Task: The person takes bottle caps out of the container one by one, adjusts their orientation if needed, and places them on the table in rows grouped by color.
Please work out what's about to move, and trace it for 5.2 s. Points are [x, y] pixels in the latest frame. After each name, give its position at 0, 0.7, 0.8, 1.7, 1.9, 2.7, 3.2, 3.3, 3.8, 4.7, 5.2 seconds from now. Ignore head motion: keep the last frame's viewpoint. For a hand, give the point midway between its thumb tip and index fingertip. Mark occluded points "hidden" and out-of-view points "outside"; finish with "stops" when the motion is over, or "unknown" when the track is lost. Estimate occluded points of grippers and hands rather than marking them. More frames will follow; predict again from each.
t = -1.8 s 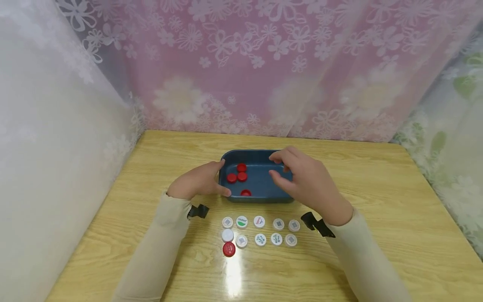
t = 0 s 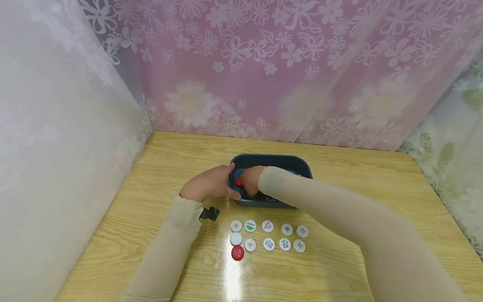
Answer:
red bottle cap: [255, 192] [257, 185] [257, 191] [252, 263] [250, 258] [250, 254] stops
right hand: [255, 190] [257, 191] [258, 197] [262, 263] [260, 259] [277, 181] [280, 183] [278, 186] [279, 181] [269, 188] [260, 180]

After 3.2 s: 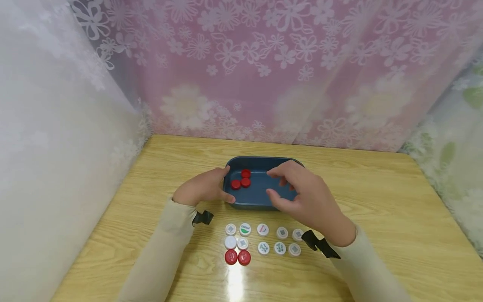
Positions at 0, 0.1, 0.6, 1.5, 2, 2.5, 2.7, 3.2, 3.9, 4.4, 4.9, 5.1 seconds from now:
red bottle cap: [245, 182] [245, 182] [245, 182] [245, 182] [245, 182] [246, 185] [246, 182] [267, 169] [268, 196] [271, 238] [265, 246] [262, 249]
left hand: [238, 183] [238, 182] [243, 177] [235, 167] [234, 164] [234, 163] [234, 165] stops
right hand: [271, 186] [269, 189] [270, 184] [262, 191] [256, 183] [251, 185] [250, 183] [270, 173] [271, 199] [275, 240] [267, 263] [268, 260]

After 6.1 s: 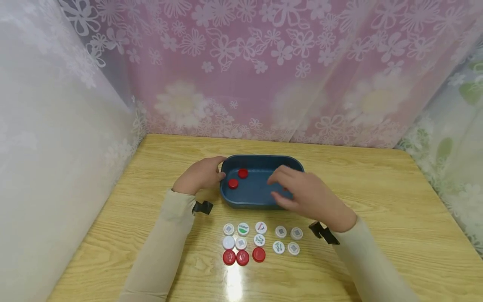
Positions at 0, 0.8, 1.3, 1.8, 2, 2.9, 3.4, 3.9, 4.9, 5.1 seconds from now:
red bottle cap: [243, 174] [243, 174] [243, 174] hidden hidden hidden [245, 171] [278, 220] [278, 262] [277, 260]
left hand: [233, 167] [236, 179] stops
right hand: [274, 195] [263, 176] [250, 172] [244, 175] [244, 177] [241, 178] [250, 176] [280, 225] [283, 271] [284, 268]

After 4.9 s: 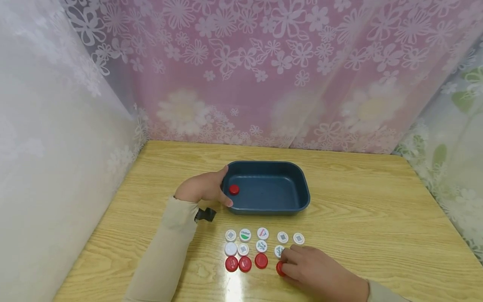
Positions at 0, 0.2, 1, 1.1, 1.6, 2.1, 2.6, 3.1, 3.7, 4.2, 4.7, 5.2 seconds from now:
right hand: [286, 277] [287, 274] [303, 179] [301, 176] [276, 177] [272, 174] [264, 177] [251, 181] [239, 189] [234, 191] [237, 190] [242, 187]

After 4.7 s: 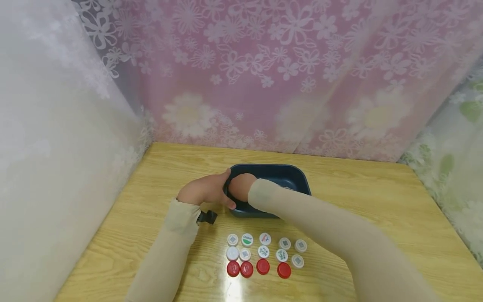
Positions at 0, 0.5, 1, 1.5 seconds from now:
red bottle cap: hidden [239, 187] [299, 284] hidden
right hand: [240, 194] [245, 192] [297, 283] unknown

